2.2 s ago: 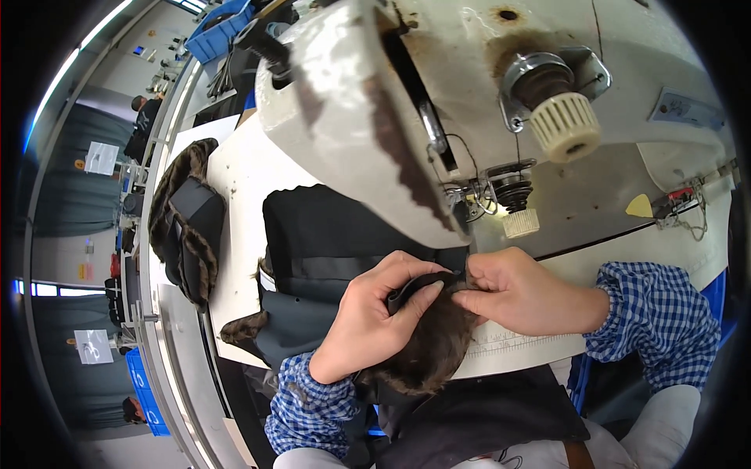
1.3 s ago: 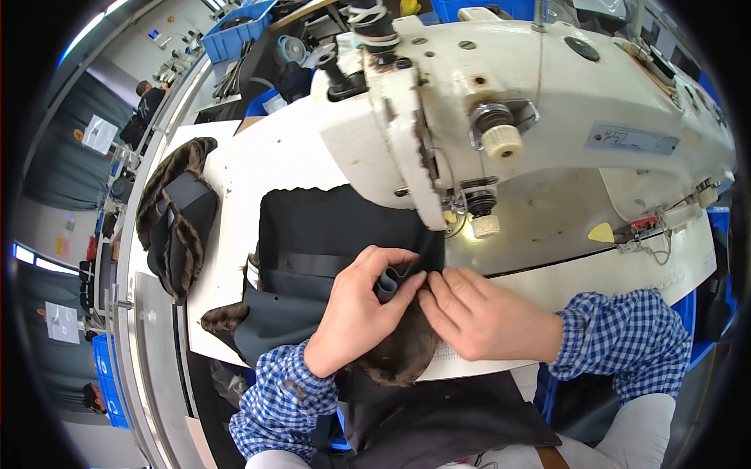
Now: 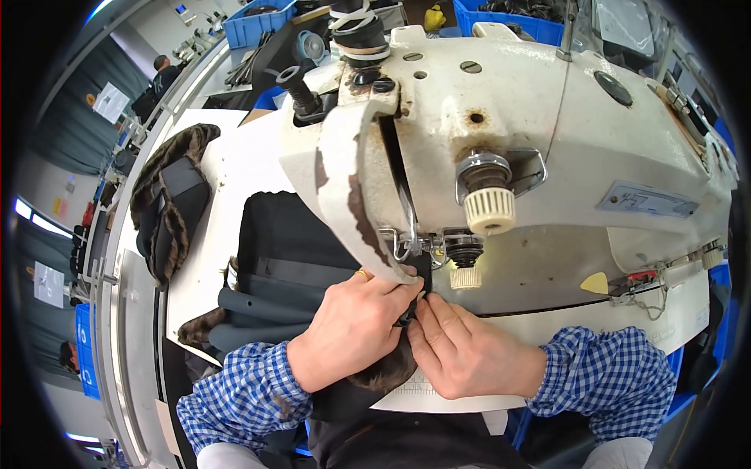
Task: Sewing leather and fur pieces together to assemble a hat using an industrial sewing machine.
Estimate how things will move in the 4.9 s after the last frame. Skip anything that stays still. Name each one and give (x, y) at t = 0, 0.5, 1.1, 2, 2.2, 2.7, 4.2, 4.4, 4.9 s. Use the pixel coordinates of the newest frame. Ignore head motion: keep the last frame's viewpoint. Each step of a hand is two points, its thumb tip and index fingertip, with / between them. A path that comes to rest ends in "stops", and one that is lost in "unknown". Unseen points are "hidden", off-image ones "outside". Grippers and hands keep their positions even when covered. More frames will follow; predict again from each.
black leather hat panel with brown fur trim: (299, 291) (287, 293) (278, 331) (280, 309) (283, 305) (279, 303) (252, 300) (244, 301) (267, 308)
left hand: (392, 318)/(417, 282) (397, 305)/(414, 277) (384, 295)/(386, 283) (386, 311)/(418, 291) (384, 329)/(415, 306) (399, 335)/(423, 296) (374, 317)/(385, 305) (369, 320)/(390, 308) (373, 325)/(380, 300)
right hand: (438, 351)/(428, 321) (432, 337)/(424, 306) (444, 325)/(437, 300) (447, 330)/(433, 305) (459, 314)/(444, 290) (457, 322)/(457, 310) (427, 358)/(431, 342) (432, 358)/(436, 341) (444, 358)/(430, 339)

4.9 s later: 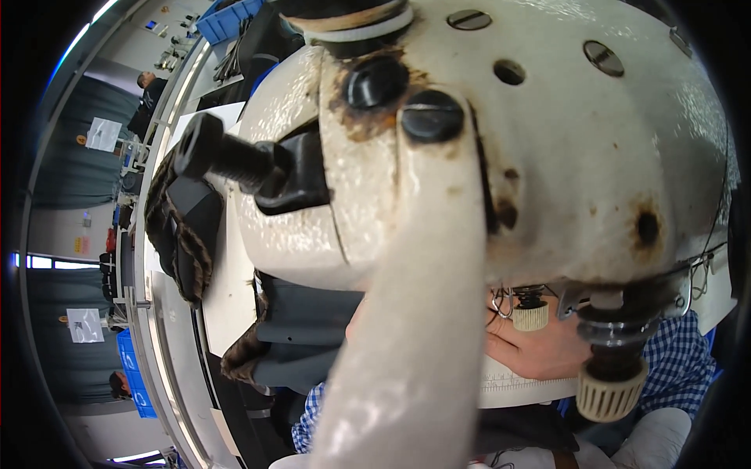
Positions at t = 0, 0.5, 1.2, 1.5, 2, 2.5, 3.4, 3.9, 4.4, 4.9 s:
black leather hat panel with brown fur trim: (305, 319) (317, 308) (311, 321) (321, 299) (339, 291) (338, 294) (325, 301) (291, 303) (348, 341) (406, 372)
left hand: (420, 317)/(424, 292) (437, 299)/(439, 288) (440, 281)/(446, 265) (442, 287)/(452, 267) (451, 281)/(460, 268) (458, 281)/(456, 263) (451, 277)/(450, 259) (456, 274)/(446, 257) (459, 278)/(452, 269) (451, 285)/(445, 279)
right hand: (495, 346)/(480, 329) (492, 341)/(472, 320) (483, 341)/(467, 318) (481, 346)/(470, 319) (488, 351)/(479, 321) (489, 343)/(482, 319) (483, 342)/(477, 317) (491, 341)/(483, 322) (488, 343)/(476, 322) (493, 346)/(485, 324)

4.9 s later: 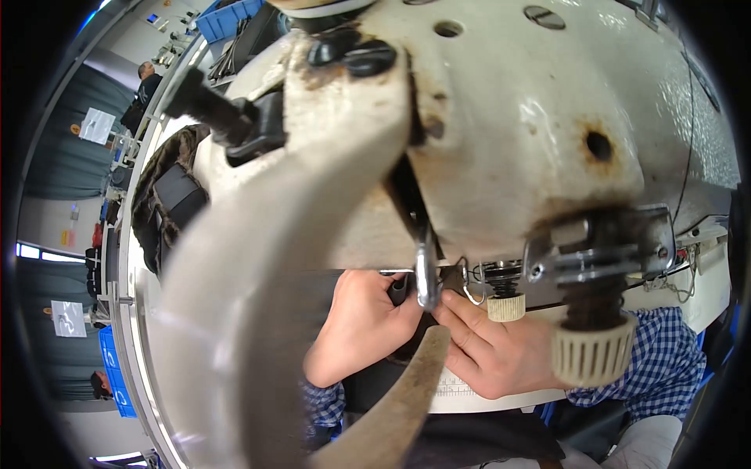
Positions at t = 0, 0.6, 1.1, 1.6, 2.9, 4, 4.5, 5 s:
black leather hat panel with brown fur trim: (378, 378) (262, 298) (315, 283) (311, 277) (325, 277) (369, 261) (361, 256) (308, 238)
left hand: (424, 289)/(418, 283) (417, 287)/(415, 269) (423, 324)/(447, 278) (433, 299)/(442, 263) (444, 328)/(440, 297) (407, 181)/(404, 153) (398, 295)/(391, 213) (399, 317)/(439, 273)
right hand: (468, 352)/(458, 329) (461, 356)/(457, 330) (466, 357)/(459, 329) (466, 337)/(456, 312) (475, 320)/(445, 285) (473, 302)/(458, 284) (476, 292)/(458, 272) (474, 305)/(458, 279)

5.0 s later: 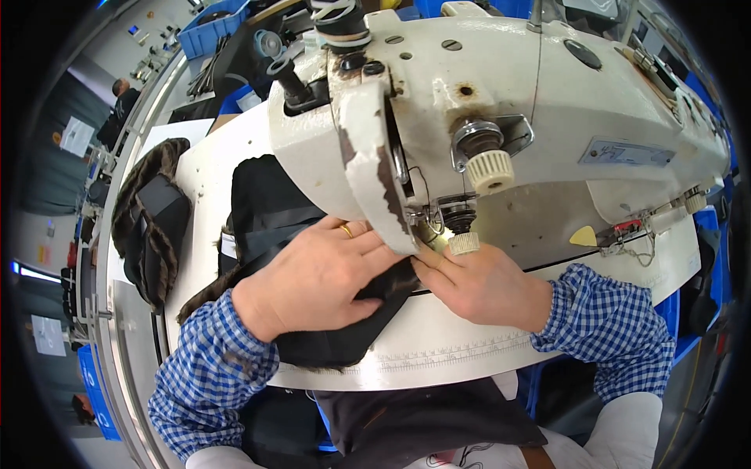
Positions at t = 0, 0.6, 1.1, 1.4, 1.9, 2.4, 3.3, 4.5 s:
black leather hat panel with brown fur trim: (291, 232) (276, 283) (276, 288) (297, 254) (304, 251) (303, 247) (301, 244) (295, 246)
left hand: (375, 300)/(407, 256) (380, 297)/(389, 269) (380, 289)/(396, 257) (388, 289)/(408, 258) (395, 286)/(412, 250) (397, 271)/(411, 238) (398, 268)/(412, 237) (405, 267)/(416, 236)
right hand: (442, 289)/(425, 265) (447, 274)/(429, 243) (445, 278)/(428, 261) (440, 314)/(422, 297) (440, 294)/(430, 279) (436, 286)/(431, 269) (439, 289)/(434, 271) (441, 283)/(439, 272)

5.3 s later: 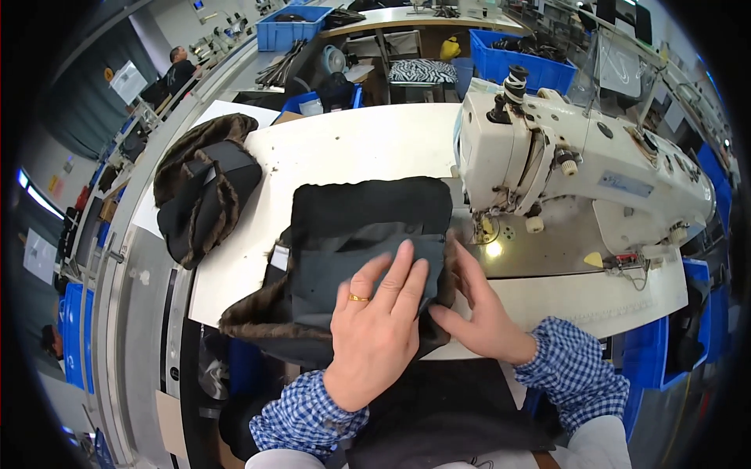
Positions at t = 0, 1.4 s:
black leather hat panel with brown fur trim: (346, 260) (352, 297)
left hand: (401, 309)/(417, 269) (385, 430)/(391, 395)
right hand: (444, 304)/(451, 253) (425, 272)/(425, 234)

